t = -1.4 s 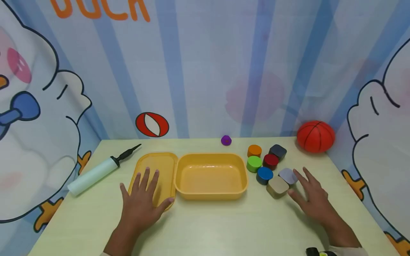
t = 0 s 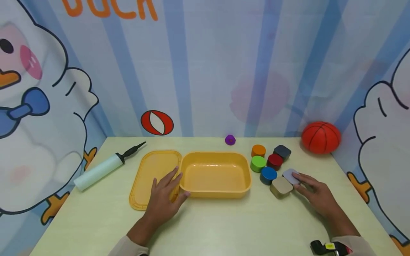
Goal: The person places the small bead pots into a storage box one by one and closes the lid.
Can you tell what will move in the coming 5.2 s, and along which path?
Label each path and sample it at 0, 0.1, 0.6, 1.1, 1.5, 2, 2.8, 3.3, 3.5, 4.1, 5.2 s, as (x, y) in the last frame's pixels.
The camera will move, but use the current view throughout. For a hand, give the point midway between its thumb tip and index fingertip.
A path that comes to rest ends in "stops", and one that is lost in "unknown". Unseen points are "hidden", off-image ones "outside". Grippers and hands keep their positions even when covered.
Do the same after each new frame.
lavender-lidded square bead pot: (291, 177) (291, 177) (293, 178) (299, 169) (280, 162) (256, 156) (215, 157) (203, 161) (200, 164) (197, 167) (193, 169)
right hand: (285, 175) (285, 175) (286, 175) (294, 165) (277, 161) (255, 156) (216, 153) (203, 158) (199, 159) (197, 164) (199, 165)

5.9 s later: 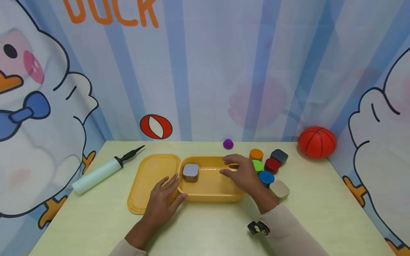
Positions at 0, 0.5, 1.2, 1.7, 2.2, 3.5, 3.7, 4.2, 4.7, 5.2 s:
beige-lidded square bead pot: (279, 190) (279, 190) (279, 190) (279, 190) (278, 191) (279, 180) (276, 176) (261, 168) (243, 168) (227, 170)
right hand: (220, 162) (242, 163) (260, 174) (269, 177) (270, 182) (277, 173) (274, 169) (261, 165) (244, 164) (227, 167)

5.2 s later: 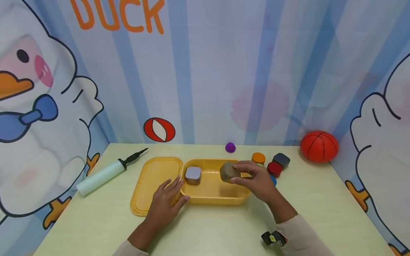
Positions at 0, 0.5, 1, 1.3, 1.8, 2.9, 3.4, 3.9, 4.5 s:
beige-lidded square bead pot: (229, 172) (216, 177) (204, 181) (201, 185) (200, 186) (191, 186) stops
right hand: (229, 169) (215, 173) (205, 179) (201, 181) (200, 183) (198, 181) (212, 172) (229, 169) (254, 165)

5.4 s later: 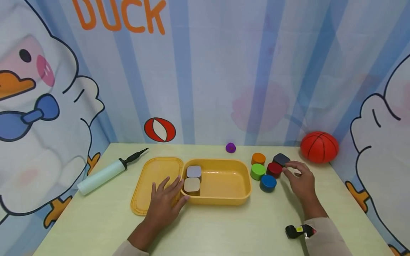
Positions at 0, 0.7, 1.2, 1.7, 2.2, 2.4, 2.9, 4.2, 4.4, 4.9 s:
dark grey square bead pot: (281, 160) (281, 160) (281, 160) (280, 159) (281, 160) (281, 160) (284, 161) (269, 155) (260, 157) (240, 160)
right hand: (278, 163) (279, 160) (277, 159) (277, 158) (278, 159) (278, 159) (280, 159) (267, 155) (260, 157) (242, 161)

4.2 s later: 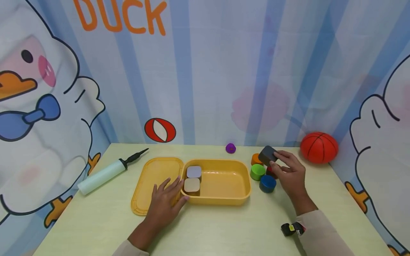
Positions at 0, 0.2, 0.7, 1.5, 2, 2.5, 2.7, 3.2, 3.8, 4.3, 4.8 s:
dark grey square bead pot: (268, 155) (260, 157) (240, 161) (217, 172) (212, 175) (209, 175) stops
right hand: (267, 155) (260, 157) (242, 162) (220, 170) (214, 172) (213, 171) (212, 172) (212, 171) (218, 166) (239, 159) (257, 161)

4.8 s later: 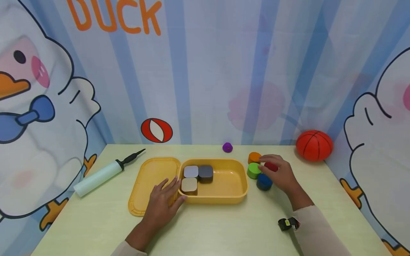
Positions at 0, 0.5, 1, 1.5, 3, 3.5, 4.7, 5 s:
red round bead pot: (271, 167) (271, 167) (271, 168) (270, 168) (268, 159) (255, 161) (222, 176) (216, 181)
right hand: (254, 160) (264, 161) (266, 162) (265, 164) (264, 157) (252, 161) (222, 174) (216, 178)

